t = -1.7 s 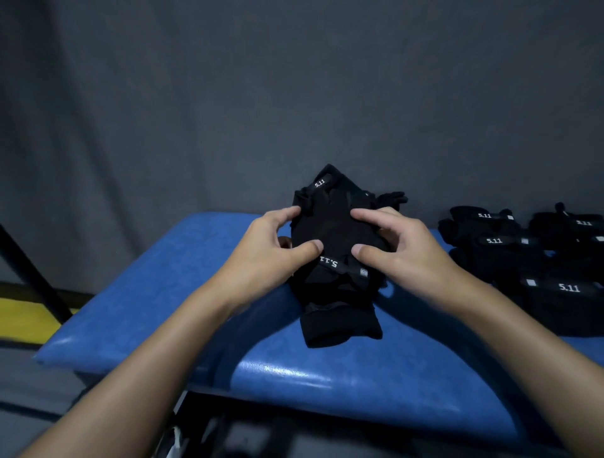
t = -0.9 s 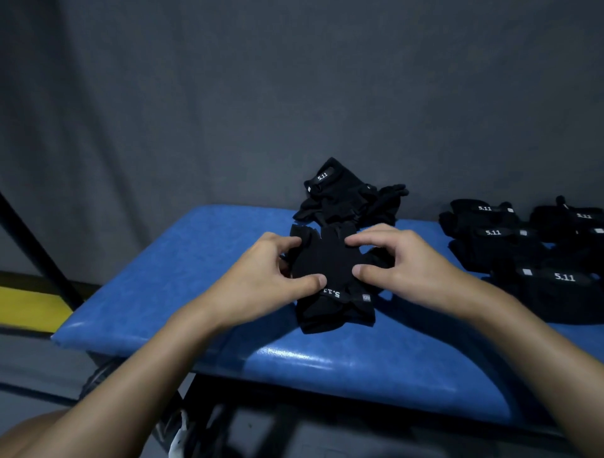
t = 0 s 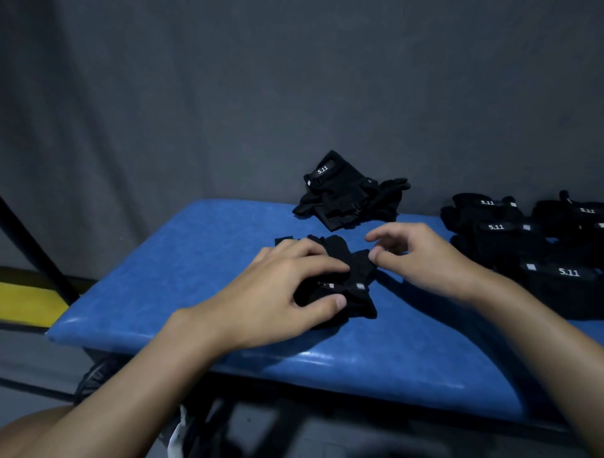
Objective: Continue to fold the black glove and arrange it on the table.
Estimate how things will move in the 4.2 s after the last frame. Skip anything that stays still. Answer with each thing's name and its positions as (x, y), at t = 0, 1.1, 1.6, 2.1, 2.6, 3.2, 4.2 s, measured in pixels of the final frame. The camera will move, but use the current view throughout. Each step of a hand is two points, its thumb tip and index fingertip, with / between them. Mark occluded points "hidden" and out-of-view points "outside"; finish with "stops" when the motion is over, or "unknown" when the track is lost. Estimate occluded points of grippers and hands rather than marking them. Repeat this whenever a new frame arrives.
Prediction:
black fingerless 5.11 glove: (335, 266) (341, 265) (339, 265) (328, 271) (325, 271) (325, 269) (320, 269)
left hand: (346, 296)/(351, 265) (348, 298)/(348, 273) (344, 286)/(348, 273) (330, 288)/(323, 257) (294, 258)/(293, 247) (289, 264)/(295, 253) (283, 255)/(277, 264)
right hand: (367, 253)/(361, 241) (364, 250)/(363, 244) (361, 253)/(359, 247) (343, 285)/(334, 263) (346, 267)/(338, 247) (346, 275)/(338, 250) (337, 273)/(332, 241)

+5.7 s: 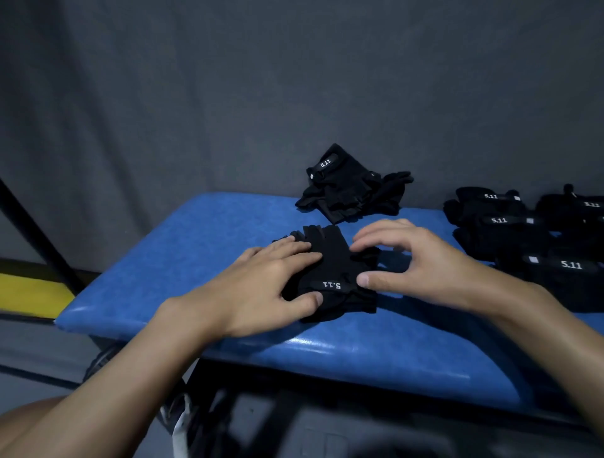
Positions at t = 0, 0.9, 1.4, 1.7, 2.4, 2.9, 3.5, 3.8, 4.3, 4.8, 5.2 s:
black fingerless 5.11 glove: (330, 265) (320, 259) (323, 263) (324, 267) (328, 260) (319, 248) (318, 250) (318, 252) (333, 263) (443, 326) (556, 351)
black fingerless 5.11 glove: (340, 310) (333, 305) (331, 305) (335, 304) (329, 275) (321, 265) (318, 263) (320, 265) (334, 275) (445, 342) (560, 368)
left hand: (320, 294)/(323, 246) (323, 319)/(339, 272) (320, 325)/(342, 262) (319, 314)/(345, 263) (312, 255)/(309, 253) (301, 244)/(299, 234) (303, 256)/(301, 237) (307, 265)/(300, 237) (322, 280)/(315, 248) (426, 343)/(415, 296) (544, 376)/(523, 311)
right hand: (356, 283)/(345, 253) (365, 300)/(338, 273) (361, 283)/(344, 277) (366, 275)/(348, 272) (343, 260)/(339, 256) (342, 238)/(342, 210) (334, 260)/(324, 234) (333, 256)/(327, 229) (346, 280)/(343, 247) (471, 364)/(449, 306) (600, 385)/(561, 326)

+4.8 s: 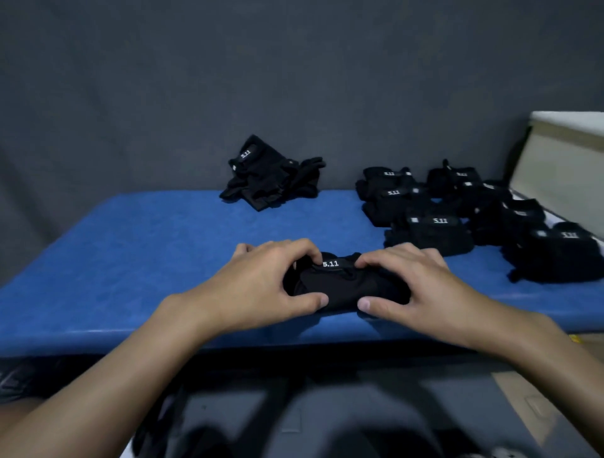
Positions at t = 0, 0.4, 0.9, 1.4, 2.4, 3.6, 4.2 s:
black fingerless 5.11 glove: (343, 280) (426, 284) (465, 271) (464, 266) (457, 265) (455, 247) (455, 247)
black fingerless 5.11 glove: (343, 293) (423, 296) (461, 282) (461, 277) (456, 277) (444, 275) hidden
left hand: (328, 296)/(321, 261) (411, 303)/(402, 259) (447, 289)/(437, 248) (449, 277)/(432, 245) (451, 281)/(420, 242) (370, 235)/(349, 216) (263, 188)/(255, 185)
right hand: (361, 305)/(350, 265) (447, 301)/(429, 267) (492, 285)/(471, 254) (494, 280)/(474, 245) (482, 281)/(475, 250) (450, 256)/(442, 218) (281, 189)/(278, 172)

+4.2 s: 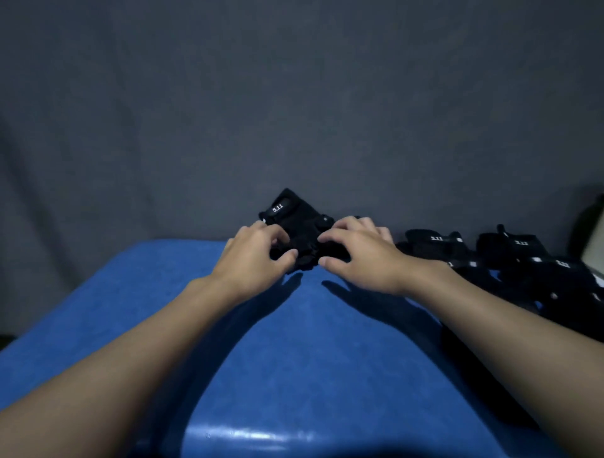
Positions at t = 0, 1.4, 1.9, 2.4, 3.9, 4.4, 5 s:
black fingerless 5.11 glove: (298, 225) (306, 237) (313, 235) (310, 285) (309, 317) stops
left hand: (296, 251)/(287, 245) (294, 253)/(292, 227) (288, 228)/(291, 229) (287, 223)/(289, 218) (305, 344)/(302, 283) (299, 349)/(291, 291) (296, 353)/(287, 282)
right hand: (316, 255)/(313, 233) (320, 249)/(313, 220) (332, 246)/(324, 199) (324, 244)/(332, 212) (314, 323)/(318, 280) (307, 349)/(310, 279) (312, 352)/(313, 279)

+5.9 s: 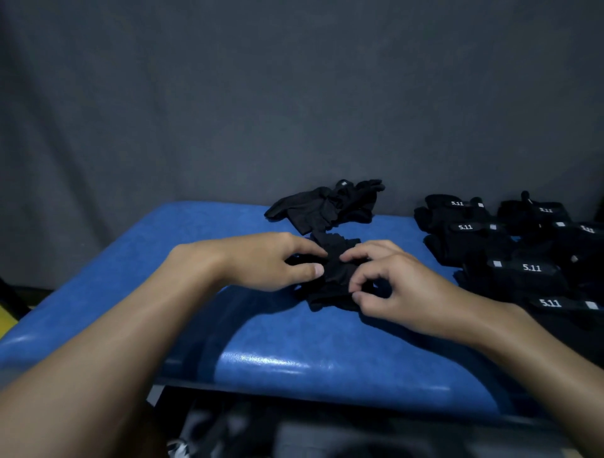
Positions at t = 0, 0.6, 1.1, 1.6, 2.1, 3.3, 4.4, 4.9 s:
black fingerless 5.11 glove: (332, 274) (342, 286) (340, 281) (349, 321) stops
black fingerless 5.11 glove: (306, 209) (306, 209) (306, 209) (315, 207) (323, 183) (361, 220) (352, 266) (353, 270)
left hand: (321, 269)/(330, 254) (332, 315)/(331, 257) (314, 234)/(312, 228) (305, 231)/(302, 217) (311, 197)/(312, 170) (321, 205)/(331, 194) (325, 258)/(324, 242) (332, 269)/(326, 240)
right hand: (349, 302)/(351, 303) (352, 312)/(342, 257) (342, 268)/(336, 243) (337, 259)/(332, 239) (343, 237)/(338, 220) (375, 233)/(369, 201) (355, 277)/(363, 262) (355, 286)/(350, 246)

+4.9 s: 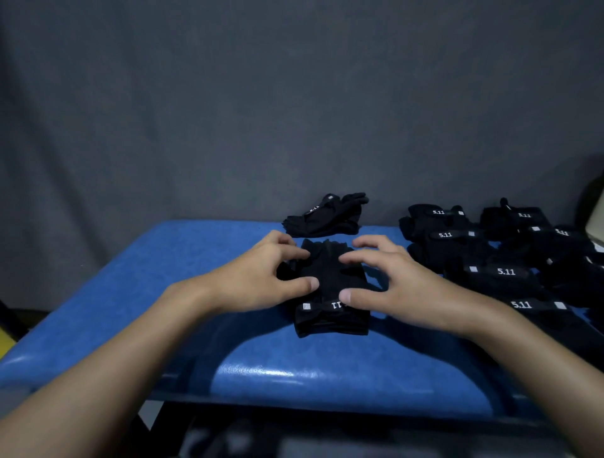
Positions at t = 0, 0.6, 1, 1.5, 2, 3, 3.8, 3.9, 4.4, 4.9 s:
black fingerless 5.11 glove: (331, 327) (331, 327) (331, 327) (295, 314) (302, 315) (307, 317) (333, 331) stops
left hand: (315, 280)/(311, 252) (322, 319)/(309, 258) (297, 288)/(301, 259) (278, 289)/(284, 273) (284, 291)/(291, 262) (292, 302)/(295, 242) (310, 263)/(317, 229) (329, 286)/(332, 251) (329, 306)/(320, 258) (334, 312)/(336, 269)
right hand: (336, 296)/(332, 258) (330, 313)/(333, 263) (322, 304)/(319, 256) (315, 327)/(301, 278) (330, 317)/(314, 294) (337, 321)/(324, 294) (340, 281)/(333, 254) (339, 289)/(335, 256) (334, 298)/(333, 260) (359, 336)/(340, 307)

